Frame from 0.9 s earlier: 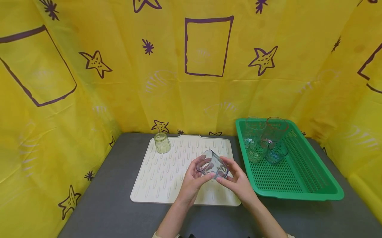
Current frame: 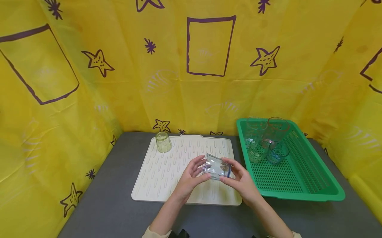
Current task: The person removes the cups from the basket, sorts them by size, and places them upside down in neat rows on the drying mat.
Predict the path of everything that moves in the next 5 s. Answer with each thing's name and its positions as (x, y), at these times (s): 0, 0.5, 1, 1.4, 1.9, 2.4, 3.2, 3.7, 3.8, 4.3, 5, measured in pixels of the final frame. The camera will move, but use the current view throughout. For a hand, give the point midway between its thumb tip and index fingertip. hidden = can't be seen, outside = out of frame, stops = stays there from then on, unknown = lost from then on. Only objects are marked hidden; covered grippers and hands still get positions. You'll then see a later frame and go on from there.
small blue glass cup: (217, 167) (216, 171) (212, 177) (212, 177) (213, 174) (211, 174) (203, 169) (201, 165) (201, 163) (196, 154) (192, 149)
left hand: (205, 166) (206, 170) (211, 180) (211, 180) (211, 178) (209, 177) (175, 176) (148, 181) (147, 182) (142, 188) (142, 189)
right hand: (219, 170) (219, 172) (216, 176) (216, 175) (217, 172) (215, 173) (205, 168) (202, 163) (202, 161) (197, 153) (192, 146)

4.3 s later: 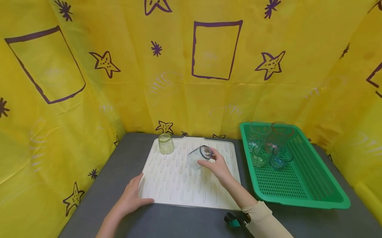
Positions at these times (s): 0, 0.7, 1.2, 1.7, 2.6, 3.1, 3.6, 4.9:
small blue glass cup: (199, 157) (195, 152) (193, 148) (189, 145) stops
right hand: (200, 155) (195, 149) (192, 145) (187, 143) (183, 143) (186, 144) (193, 144) (227, 158)

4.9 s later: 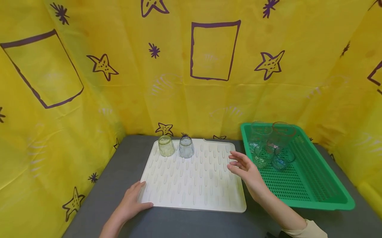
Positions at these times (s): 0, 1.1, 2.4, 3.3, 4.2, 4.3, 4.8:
right hand: (227, 160) (276, 154) (286, 155) (285, 155) (285, 156) (285, 156) (287, 158)

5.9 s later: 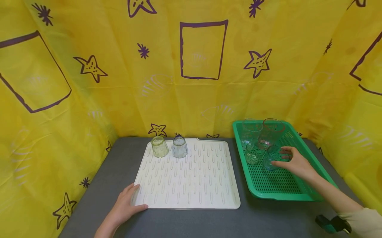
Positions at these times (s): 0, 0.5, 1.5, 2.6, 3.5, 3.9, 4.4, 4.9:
small blue glass cup: (275, 158) (273, 158) (260, 160) (241, 166) (226, 168) (220, 171) (216, 172) (214, 173)
left hand: (140, 198) (140, 199) (141, 198) (171, 183) (202, 175) (208, 174) stops
right hand: (277, 155) (276, 154) (260, 156) (239, 163) (224, 165) (218, 167) (213, 170) (211, 171)

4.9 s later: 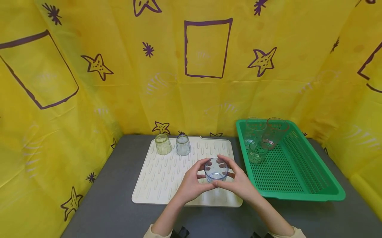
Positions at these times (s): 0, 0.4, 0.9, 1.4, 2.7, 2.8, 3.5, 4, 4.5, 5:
left hand: (212, 172) (209, 169) (205, 167) (205, 168) (204, 171) (205, 172) (203, 174) (201, 171) (200, 171) (195, 173)
right hand: (214, 169) (216, 166) (216, 169) (215, 171) (215, 178) (215, 177) (216, 175) (215, 174) stops

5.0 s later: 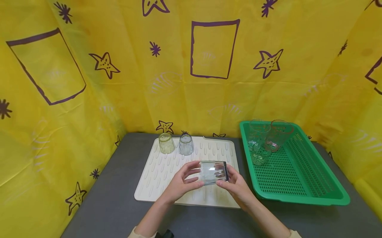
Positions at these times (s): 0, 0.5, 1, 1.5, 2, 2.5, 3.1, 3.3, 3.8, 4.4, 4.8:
small blue glass cup: (214, 173) (213, 170) (211, 165) (208, 160) (207, 155) (207, 150) (206, 149) stops
left hand: (198, 173) (177, 175) (154, 180) (145, 182) (141, 182) stops
right hand: (215, 173) (213, 171) (213, 166) (209, 160) (208, 155) (207, 151) (205, 148) (206, 147) stops

